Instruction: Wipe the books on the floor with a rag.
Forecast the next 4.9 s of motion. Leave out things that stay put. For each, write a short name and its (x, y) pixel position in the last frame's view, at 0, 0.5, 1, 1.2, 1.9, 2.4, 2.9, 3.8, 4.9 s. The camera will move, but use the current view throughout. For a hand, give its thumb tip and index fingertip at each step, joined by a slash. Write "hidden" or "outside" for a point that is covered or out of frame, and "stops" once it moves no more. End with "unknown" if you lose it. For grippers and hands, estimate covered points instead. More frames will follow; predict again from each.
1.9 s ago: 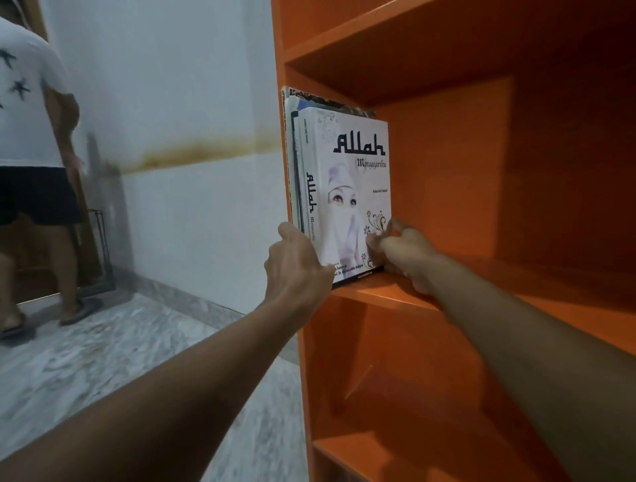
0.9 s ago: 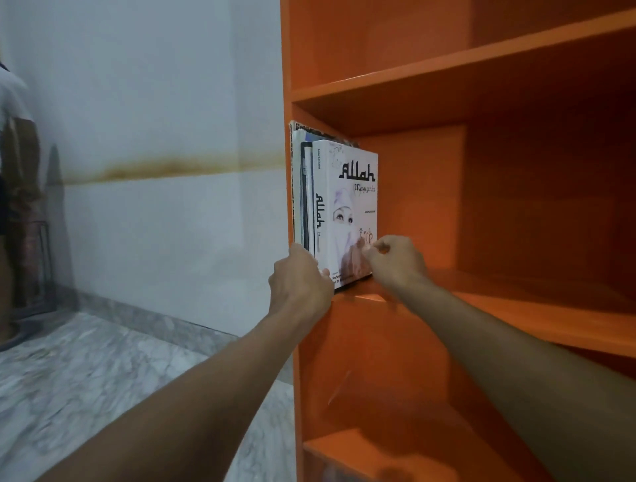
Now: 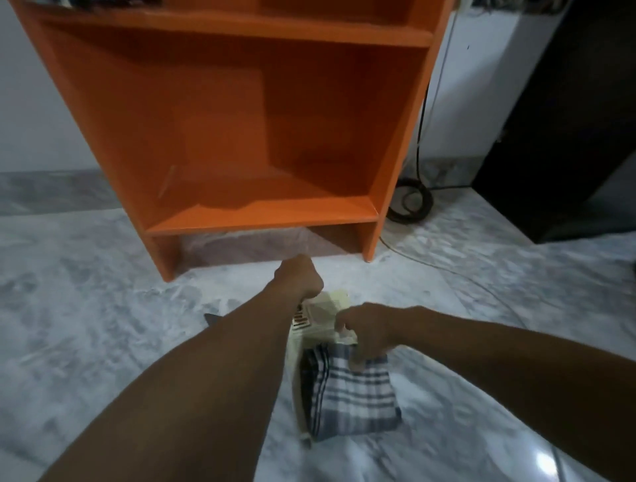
cream book titled Kompilasi Hukum Telematika: (313, 336) (313, 336) (354, 337) (359, 331) (367, 322) (385, 169) (316, 160) (361, 132) (346, 163)
gray and white plaid rag: (352, 392) (331, 332) (341, 319) (351, 316) (363, 296) (419, 55) (359, 306) (313, 184) (381, 78)
left hand: (306, 286)/(307, 288) (287, 306)/(283, 303) (305, 302)/(292, 318) (319, 286)/(305, 308) (312, 254)/(313, 267) (322, 90)/(327, 115) (251, 74)/(266, 104) (277, 49)/(303, 84) (229, 32)/(258, 94)
right hand: (353, 370)/(339, 328) (331, 340)/(338, 322) (345, 320)/(341, 315) (353, 321)/(351, 317) (356, 299)/(354, 294) (410, 84)/(415, 68) (372, 281)/(337, 273) (316, 219)/(287, 169) (370, 133)/(356, 93)

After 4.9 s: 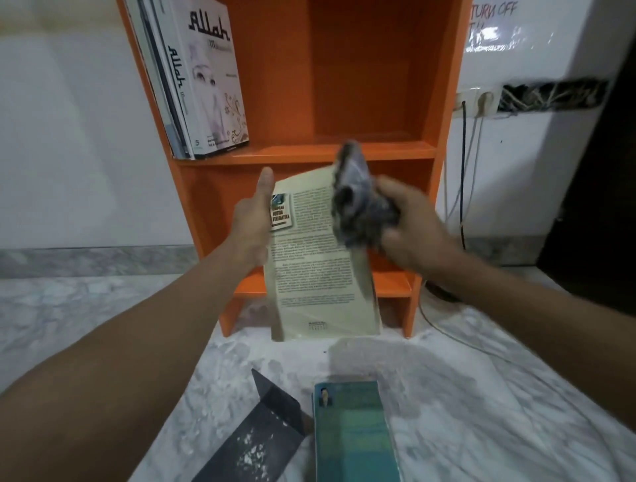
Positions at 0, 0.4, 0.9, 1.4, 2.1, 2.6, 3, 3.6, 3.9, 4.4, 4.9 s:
cream book titled Kompilasi Hukum Telematika: (318, 256) (304, 251) (288, 243) (331, 226) (355, 265) (323, 257) (304, 252) (317, 247) (320, 268) (322, 274) (292, 230)
gray and white plaid rag: (358, 199) (396, 179) (417, 305) (362, 237) (351, 177) (337, 179) (353, 371) (333, 440) (360, 471) (353, 424) (353, 424)
left hand: (273, 171)/(290, 204) (253, 173)/(282, 205) (228, 174)/(258, 203) (321, 127)/(339, 154) (318, 179)/(325, 202) (288, 172)/(295, 194) (271, 169)/(279, 187) (280, 165)/(286, 182) (291, 192)/(299, 209) (292, 205)/(300, 220) (253, 151)/(264, 169)
right hand: (362, 230)/(348, 205) (393, 188)/(387, 147) (399, 340)/(406, 333) (342, 264)/(346, 260) (362, 190)/(350, 152) (353, 182)/(335, 141) (374, 377)/(338, 342) (356, 423)/(330, 421) (359, 462)/(359, 445) (372, 318)/(365, 319) (314, 215)/(307, 223)

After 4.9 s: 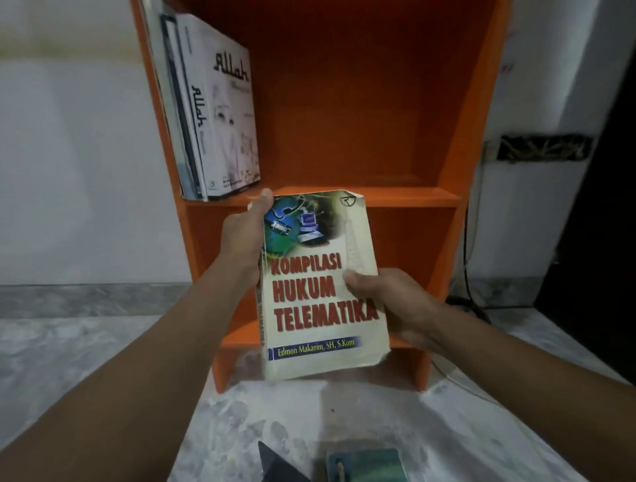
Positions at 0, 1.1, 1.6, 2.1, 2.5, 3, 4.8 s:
cream book titled Kompilasi Hukum Telematika: (320, 283) (266, 113) (249, 118) (243, 119) (247, 115) (250, 130) (250, 130)
teal book titled Arbitrase Online: (366, 467) (366, 467) (366, 467) (366, 467) (366, 467) (366, 467) outside
gray and white plaid rag: outside outside outside outside outside outside (399, 466)
left hand: (276, 194)/(284, 213) (252, 158)/(234, 146) (256, 158)/(225, 148) (250, 156)/(217, 153) (231, 158)/(224, 175) (298, 276)/(297, 286) (341, 453)/(337, 460)
right hand: (345, 267)/(333, 273) (291, 123)/(284, 126) (266, 133)/(259, 134) (257, 142)/(258, 134) (263, 159)/(273, 153) (310, 215)/(305, 198) (399, 465)/(395, 453)

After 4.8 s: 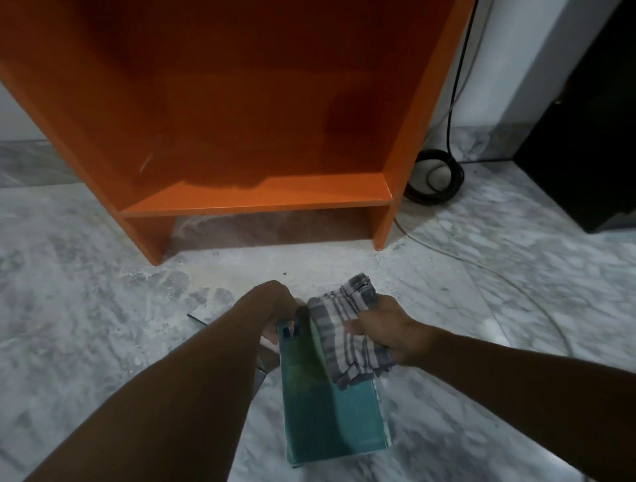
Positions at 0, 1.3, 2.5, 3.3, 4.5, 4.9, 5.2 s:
teal book titled Arbitrase Online: (330, 393) (294, 123) (292, 170) hidden outside (390, 70) (381, 113)
gray and white plaid rag: (346, 331) (403, 307) outside hidden (445, 46) (407, 150) (366, 103)
left hand: (290, 317)/(284, 324) outside/(272, 39) outside/(278, 37) unknown
right hand: (349, 325)/(346, 314) (381, 271)/(350, 261) (319, 87)/outside unknown

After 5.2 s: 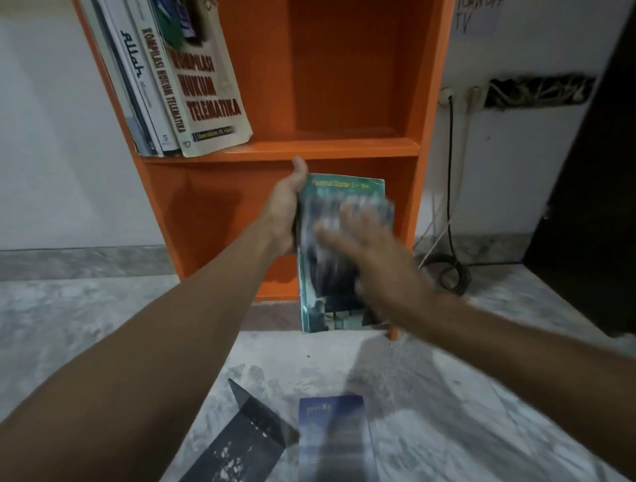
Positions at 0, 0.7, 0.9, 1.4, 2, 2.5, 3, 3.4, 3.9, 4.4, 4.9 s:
teal book titled Arbitrase Online: (343, 250) (319, 250) (331, 260) (316, 249) (302, 295) (302, 269) (265, 118) (230, 72) (222, 72) (201, 76) (201, 76)
gray and white plaid rag: (340, 244) (364, 363) (352, 201) (333, 408) (348, 462) stops
left hand: (303, 157)/(338, 194) (280, 162)/(311, 189) (293, 168)/(326, 201) (273, 171)/(283, 199) (270, 222)/(277, 248) (260, 191)/(268, 220) (244, 172)/(244, 169) (209, 123)/(210, 127) (215, 121)/(203, 117) (207, 122)/(193, 122) (205, 131)/(199, 132)
right hand: (360, 258)/(320, 224) (382, 347)/(347, 338) (371, 209)/(346, 167) (357, 390)/(335, 396) (337, 428)/(327, 413) (323, 263)/(315, 267) (296, 121)/(293, 122) (256, 88)/(256, 85) (244, 86)/(245, 83) (226, 110)/(230, 96) (229, 123)/(225, 107)

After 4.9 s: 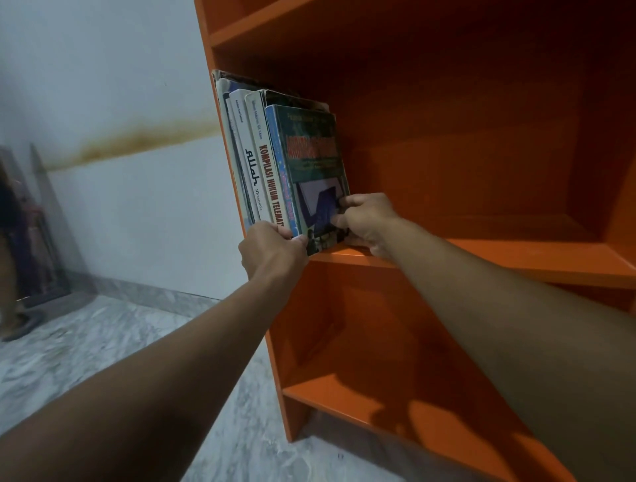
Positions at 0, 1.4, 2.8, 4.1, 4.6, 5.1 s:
teal book titled Arbitrase Online: (309, 179) hidden hidden (299, 209) stops
left hand: (305, 233)/(298, 234) outside outside (412, 327)/(413, 341) (406, 344)/(405, 354) (400, 357)/(404, 364)
right hand: (333, 222)/(333, 204) outside outside outside outside outside

